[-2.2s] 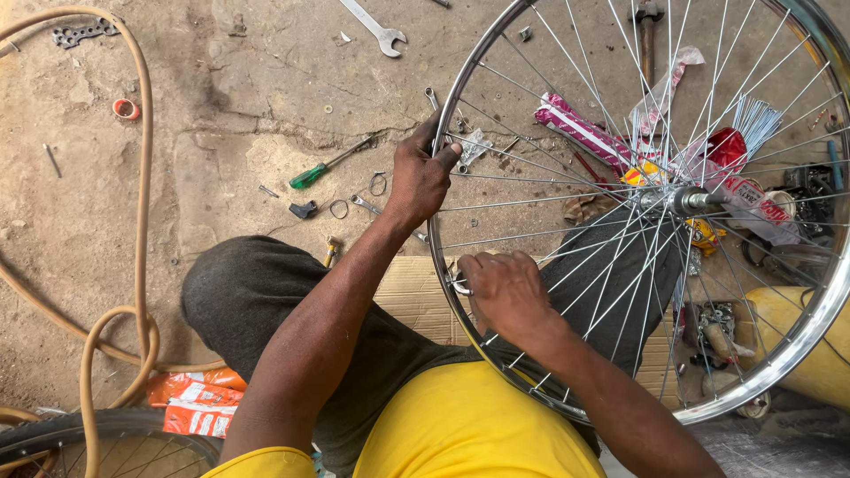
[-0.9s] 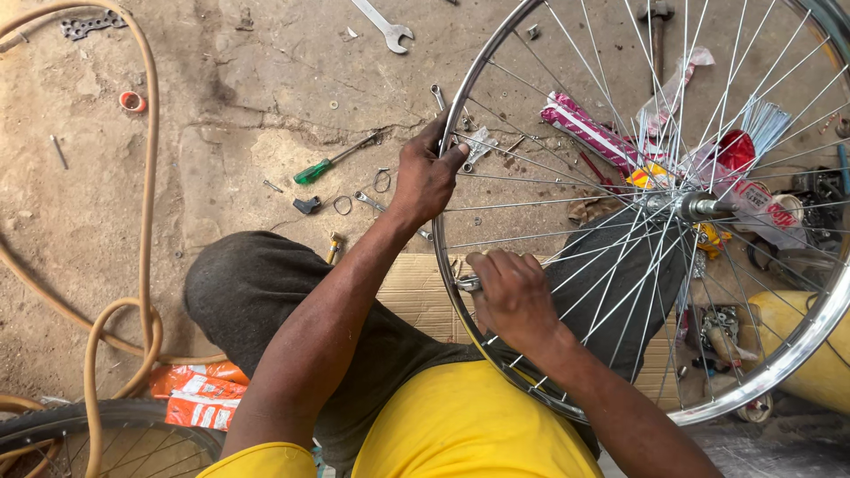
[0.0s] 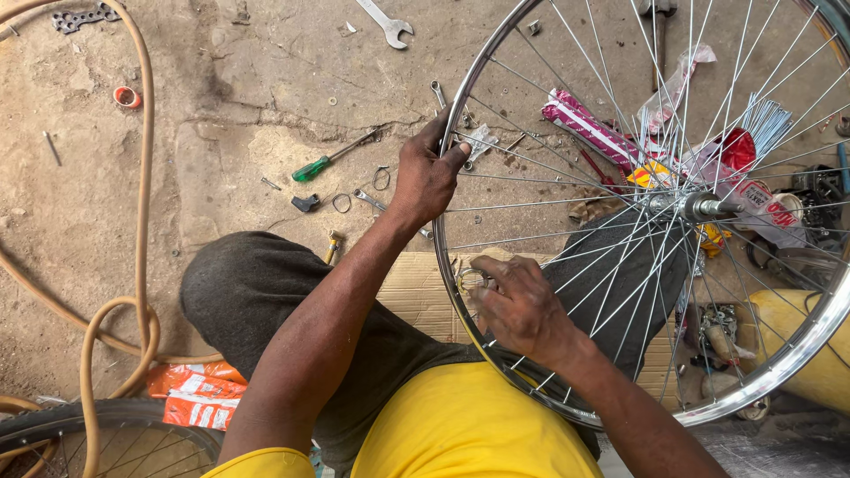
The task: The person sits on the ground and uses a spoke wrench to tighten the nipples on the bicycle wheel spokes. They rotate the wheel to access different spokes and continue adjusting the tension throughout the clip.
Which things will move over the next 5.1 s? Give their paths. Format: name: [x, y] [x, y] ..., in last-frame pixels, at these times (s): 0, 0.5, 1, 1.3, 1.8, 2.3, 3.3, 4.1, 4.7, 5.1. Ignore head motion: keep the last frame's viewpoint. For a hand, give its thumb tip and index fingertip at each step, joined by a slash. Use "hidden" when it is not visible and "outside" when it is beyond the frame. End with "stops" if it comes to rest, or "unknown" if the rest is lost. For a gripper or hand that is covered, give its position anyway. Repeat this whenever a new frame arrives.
round metal spoke wrench: [471, 281] [489, 280] [495, 242] [464, 249] [466, 274] [478, 267] [469, 270] stops
right hand: [474, 310]/[475, 292] [489, 299]/[488, 265] [482, 265]/[496, 246] [464, 254]/[460, 233] [472, 289]/[463, 268] [483, 287]/[480, 265] [477, 295]/[479, 280] [471, 291]/[461, 273] [476, 286]/[473, 260] [471, 284]/[477, 265]

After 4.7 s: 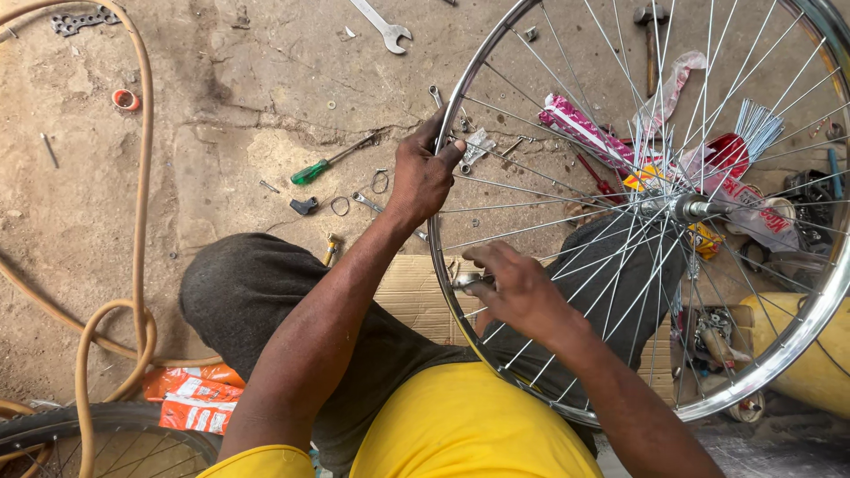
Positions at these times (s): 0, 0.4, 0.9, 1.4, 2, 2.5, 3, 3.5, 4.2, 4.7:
round metal spoke wrench: [467, 280] [468, 277] [462, 285] [460, 285] [461, 290] [501, 259] [459, 257] [460, 258] [458, 289] [458, 284]
right hand: [476, 289]/[473, 264] [471, 288]/[476, 269] [482, 290]/[472, 264] [478, 293]/[473, 273] [478, 296]/[466, 266] [505, 275]/[500, 259] [462, 278]/[457, 260] [468, 260]/[465, 240] [466, 302]/[462, 271] [478, 281]/[473, 271]

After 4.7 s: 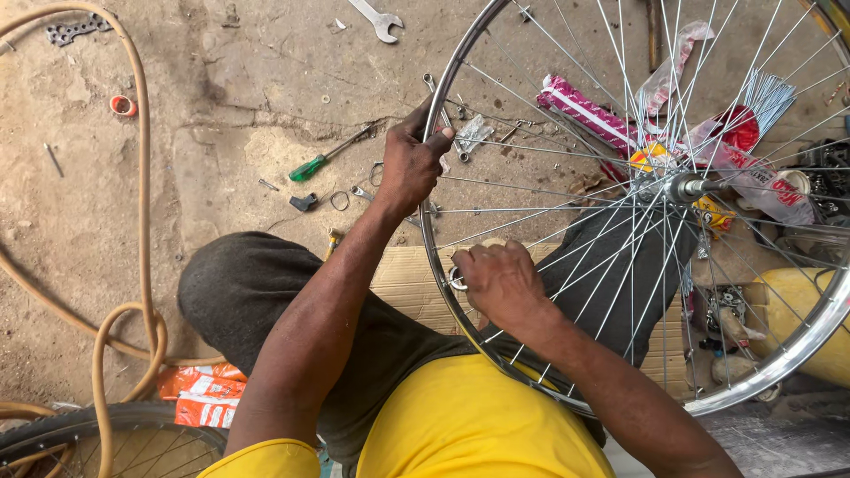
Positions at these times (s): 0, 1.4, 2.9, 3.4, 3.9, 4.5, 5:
round metal spoke wrench: [460, 278] [481, 267] [470, 278] [470, 277] [451, 242] [462, 264] [458, 263]
right hand: [480, 274]/[475, 264] [474, 288]/[479, 277] [470, 306]/[467, 287] [476, 303]/[468, 275] [452, 252]/[447, 234] [463, 287]/[459, 269] [459, 287]/[452, 243]

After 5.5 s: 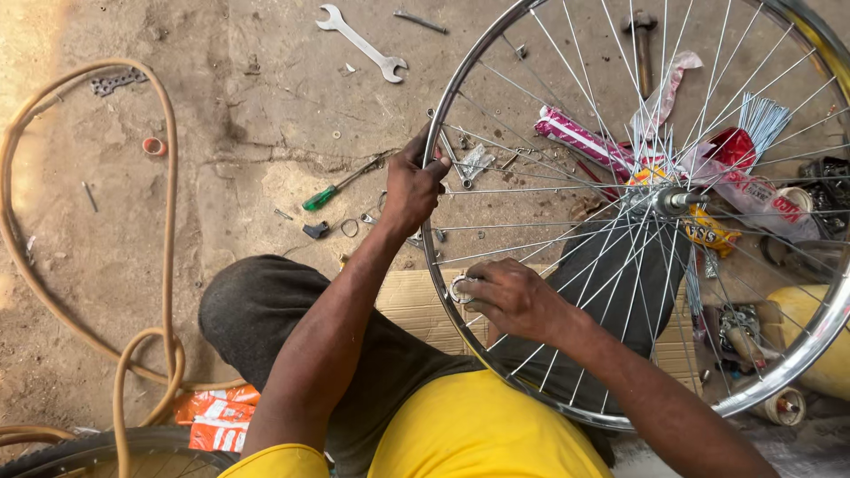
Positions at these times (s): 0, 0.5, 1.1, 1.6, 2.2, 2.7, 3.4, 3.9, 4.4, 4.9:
round metal spoke wrench: [462, 288] [463, 293] [465, 300] [465, 294] [483, 281] [485, 258] [458, 269] stops
right hand: [469, 309]/[460, 288] [476, 315]/[469, 302] [467, 316]/[455, 291] [468, 318]/[465, 305] [482, 332]/[487, 289] [478, 279]/[479, 264] [476, 273]/[474, 257] [481, 277]/[475, 258] [486, 279]/[478, 265] [491, 270]/[480, 259]

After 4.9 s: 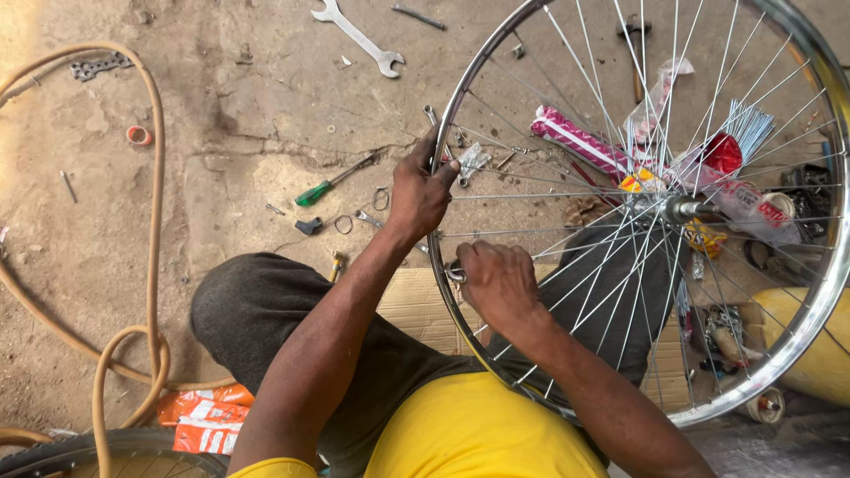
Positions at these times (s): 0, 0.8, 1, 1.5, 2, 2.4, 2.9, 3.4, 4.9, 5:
round metal spoke wrench: [456, 272] [474, 304] [469, 302] [474, 303] [475, 305] [478, 304] [478, 304] [465, 276] [467, 284] [468, 282]
left hand: [459, 166]/[442, 127] [457, 149]/[436, 116] [458, 150]/[446, 125] [458, 153]/[447, 127] [458, 151]/[444, 123] [462, 153]/[450, 122] [462, 155]/[446, 118] [456, 158]/[440, 122] [461, 163]/[444, 126] [459, 168]/[443, 132]
right hand: [488, 269]/[477, 258] [486, 296]/[479, 283] [478, 326]/[487, 291] [483, 326]/[465, 280] [494, 296]/[477, 276] [488, 329]/[483, 311] [488, 321]/[485, 305] [470, 285]/[466, 267] [469, 303]/[471, 279] [483, 292]/[477, 266]

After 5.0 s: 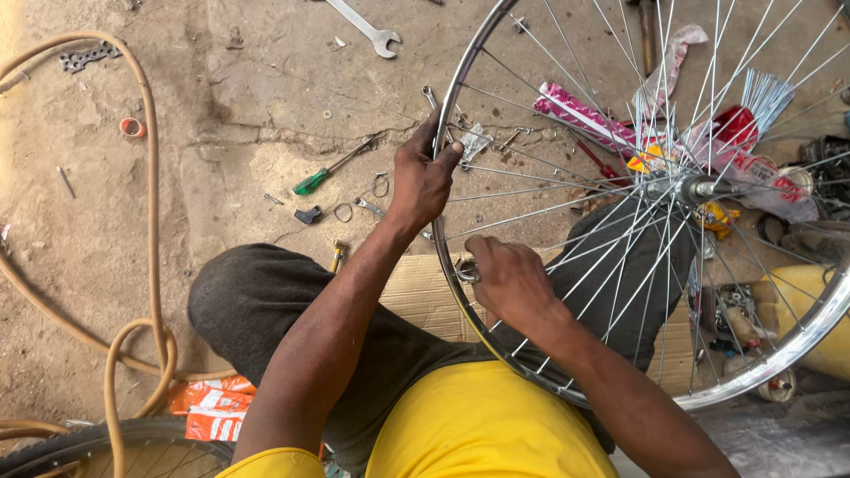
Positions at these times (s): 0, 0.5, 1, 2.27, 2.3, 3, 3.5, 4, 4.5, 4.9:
round metal spoke wrench: [467, 271] [467, 272] [467, 271] [472, 266] [470, 267] [471, 273] [504, 283] [484, 298] stops
right hand: [483, 280]/[476, 254] [481, 283]/[471, 252] [485, 281]/[474, 255] [471, 287]/[472, 260] [471, 286]/[476, 263] [485, 272]/[476, 256] [521, 280]/[508, 270] [483, 322]/[485, 304] [484, 312]/[484, 285] [487, 319]/[486, 306]

